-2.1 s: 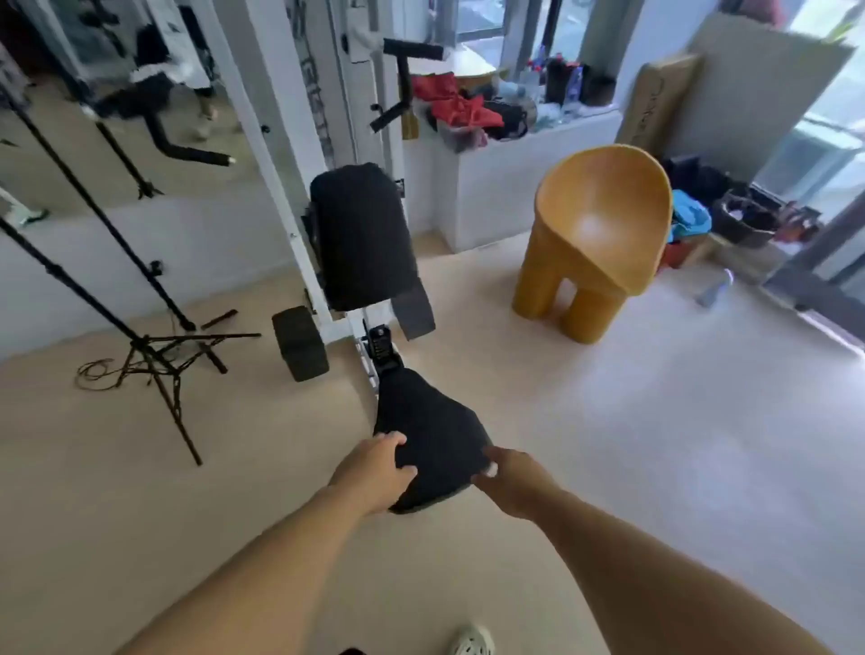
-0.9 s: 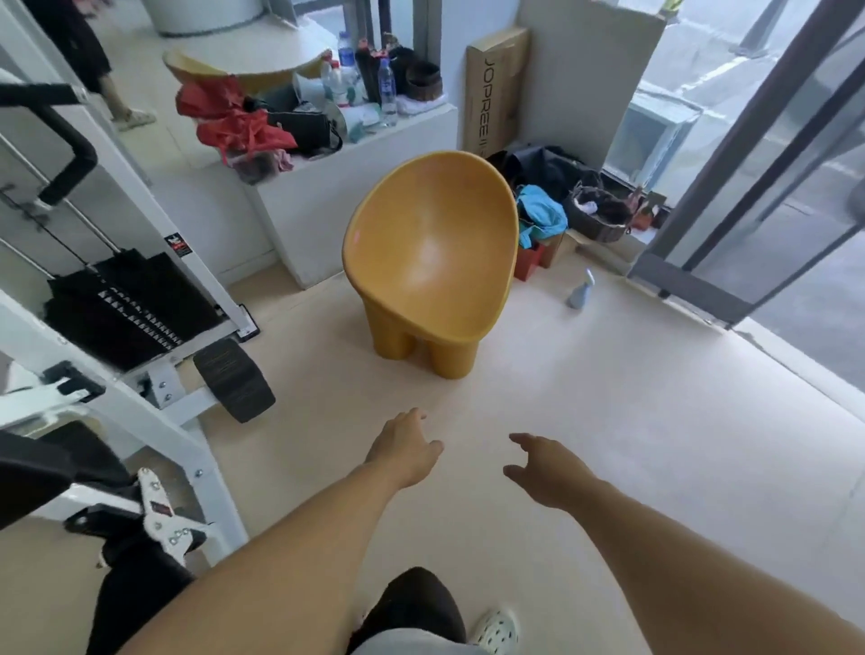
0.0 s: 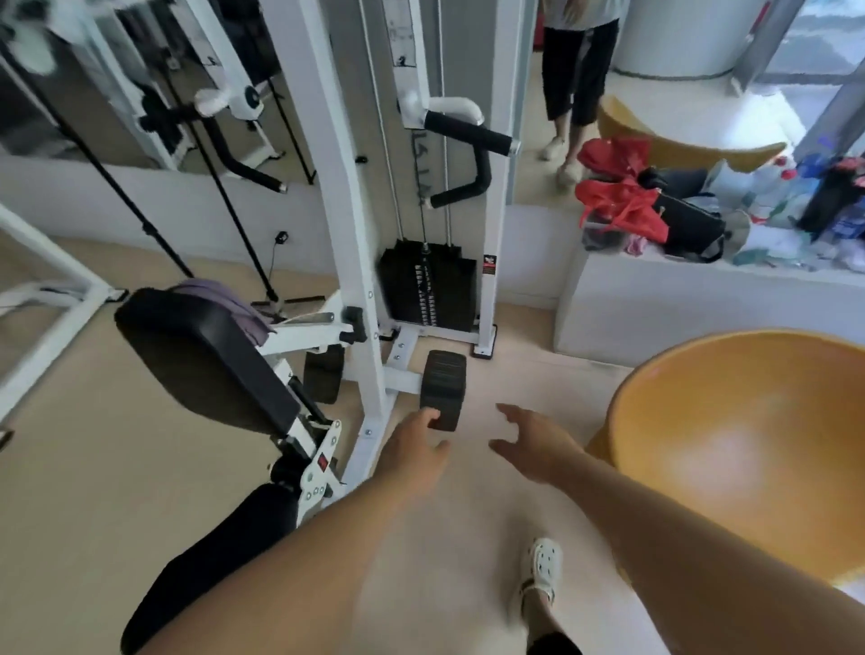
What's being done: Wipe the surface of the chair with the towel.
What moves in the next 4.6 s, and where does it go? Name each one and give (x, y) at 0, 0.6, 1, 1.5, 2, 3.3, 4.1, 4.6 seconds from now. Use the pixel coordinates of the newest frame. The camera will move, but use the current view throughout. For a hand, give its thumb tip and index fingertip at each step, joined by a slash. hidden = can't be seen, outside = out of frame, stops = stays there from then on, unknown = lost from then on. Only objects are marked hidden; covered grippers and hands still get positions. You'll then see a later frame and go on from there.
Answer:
purple towel: (227, 305) (227, 305) (242, 283) (561, 380) (712, 485) (804, 497) (734, 533) (638, 510)
left hand: (449, 438)/(439, 412) (337, 337)/(329, 345) (346, 335)/(345, 346) (527, 365)/(531, 377) (688, 451)/(694, 448) (794, 475)/(774, 463) (661, 532)/(645, 530) (602, 491)/(607, 487)
right hand: (490, 441)/(498, 404) (257, 294)/(261, 287) (275, 274)/(277, 277) (578, 356)/(567, 363) (785, 502)/(747, 505) (786, 475)/(780, 489) (749, 516)/(742, 525) (630, 530)/(639, 510)

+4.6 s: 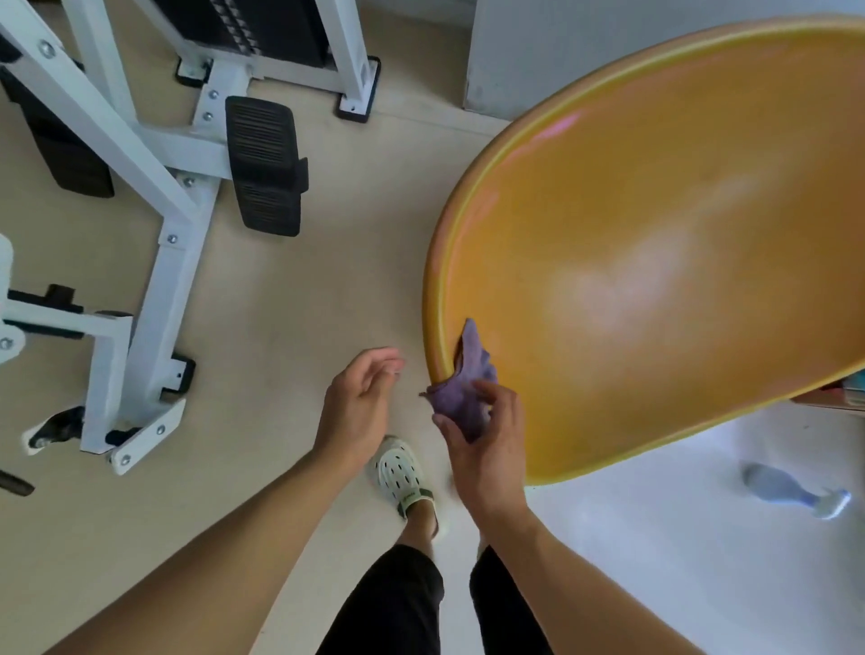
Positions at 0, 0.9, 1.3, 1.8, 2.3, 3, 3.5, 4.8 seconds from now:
purple towel: (464, 382) (454, 340) (442, 245) (453, 187) (466, 237) (458, 294) (454, 335) (461, 385)
left hand: (394, 364)/(406, 355) (386, 281)/(430, 289) (371, 293)/(411, 299) (392, 274)/(428, 280) (424, 253)/(453, 270) (419, 245)/(444, 269) (420, 250)/(451, 271) (436, 240)/(437, 237)
right hand: (438, 416)/(462, 385) (425, 362)/(445, 334) (418, 319)/(416, 275) (442, 229)/(448, 189) (441, 254)/(436, 262) (444, 343)/(434, 313) (443, 376)/(434, 342) (453, 400)/(444, 399)

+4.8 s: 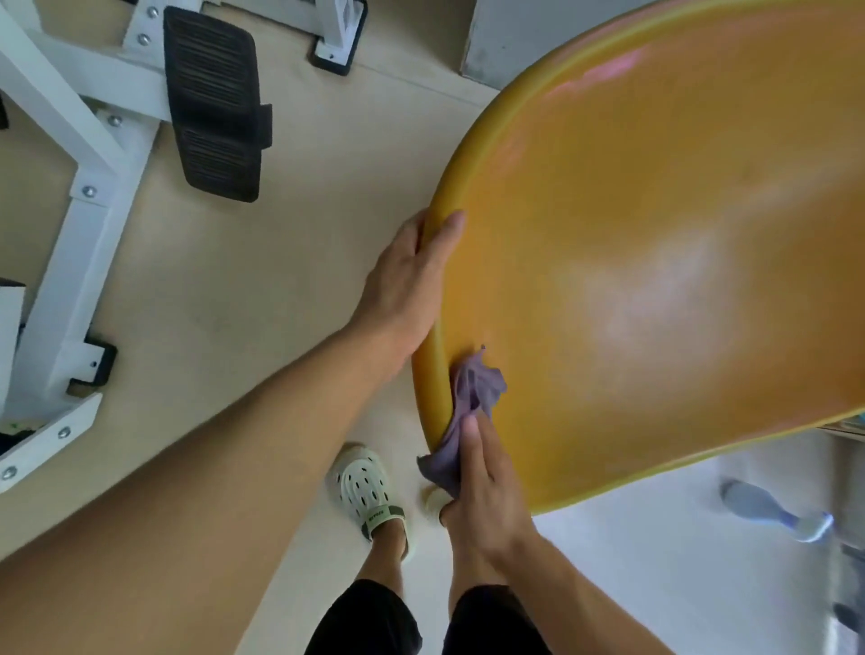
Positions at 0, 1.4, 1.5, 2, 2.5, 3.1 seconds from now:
purple towel: (466, 409) (466, 357) (488, 385) (467, 377) (477, 242) (473, 272)
left hand: (458, 207)/(452, 207) (436, 206)/(429, 222) (438, 201)/(434, 220) (437, 204)/(433, 218) (429, 212)/(429, 225) (445, 198)/(424, 219)
right hand: (454, 428)/(442, 425) (462, 434)/(455, 391) (487, 441)/(474, 414) (462, 420)/(443, 403) (449, 276)/(436, 261) (452, 322)/(454, 290)

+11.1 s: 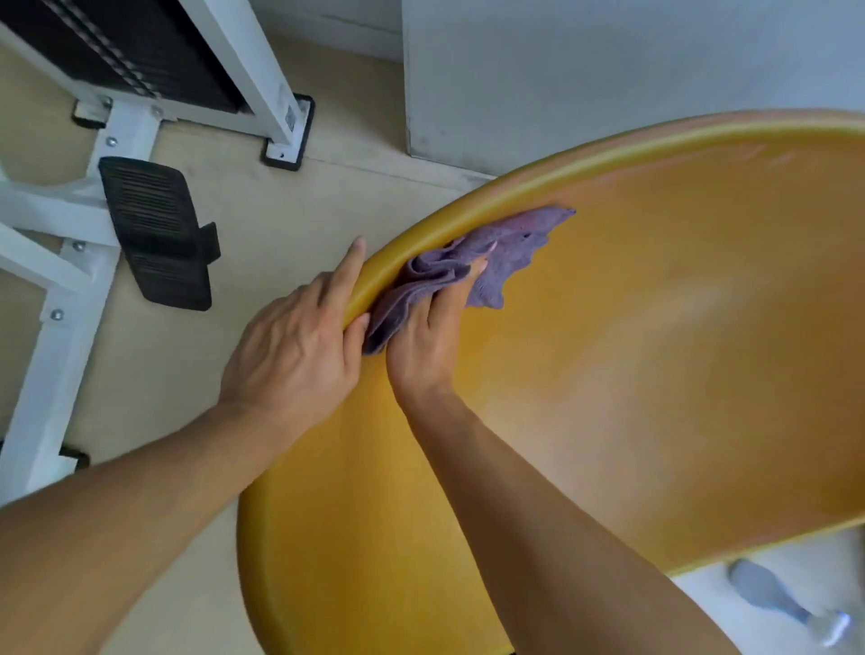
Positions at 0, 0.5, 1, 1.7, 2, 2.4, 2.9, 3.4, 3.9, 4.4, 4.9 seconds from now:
purple towel: (466, 263) (500, 209) (445, 237) (456, 279) (488, 362) (507, 257) (531, 262) (557, 233) (478, 416) (502, 390) (494, 430)
left hand: (369, 315)/(356, 233) (366, 313)/(349, 236) (366, 315)/(345, 220) (383, 332)/(394, 250) (377, 329)/(394, 248) (370, 328)/(396, 247) (366, 330)/(393, 248) (393, 332)/(401, 248) (425, 314)/(399, 227) (418, 502)/(408, 427) (411, 570)/(411, 507)
right hand: (417, 280)/(467, 244) (505, 197)/(510, 160) (402, 292)/(430, 239) (420, 306)/(431, 268) (475, 348)/(499, 329) (484, 273)/(536, 220) (524, 264)/(578, 211) (544, 239)/(600, 192) (457, 475)/(448, 446) (492, 404)/(499, 370) (482, 464)/(479, 430)

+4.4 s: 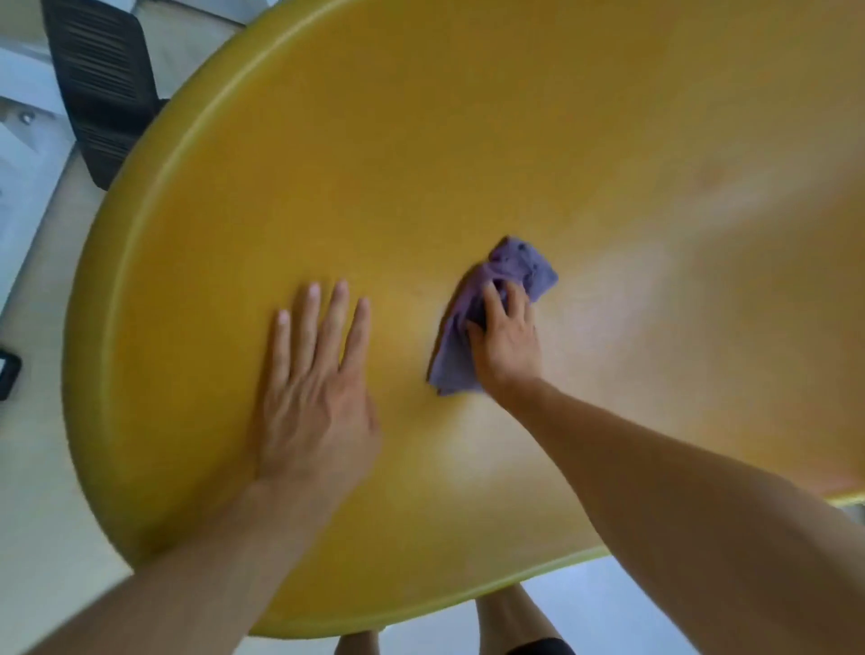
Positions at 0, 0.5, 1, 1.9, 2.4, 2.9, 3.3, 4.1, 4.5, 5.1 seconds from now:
purple towel: (484, 308) (469, 351) (190, 550) (205, 514) (428, 376) (437, 469) (491, 392) (603, 33) outside outside
left hand: (361, 400)/(356, 300) (332, 466)/(345, 393) outside (83, 301)/(54, 176) (234, 326)/(156, 203) (229, 329)/(160, 207) (261, 357)/(221, 224) (611, 220)/(589, 99) outside (704, 12)/outside
right hand: (471, 322)/(483, 285) (450, 386)/(453, 353) (184, 595)/(180, 576) (148, 587)/(198, 485) (359, 391)/(416, 346) (399, 508)/(426, 435) (447, 423)/(471, 384) (610, 114)/(592, 41) outside outside

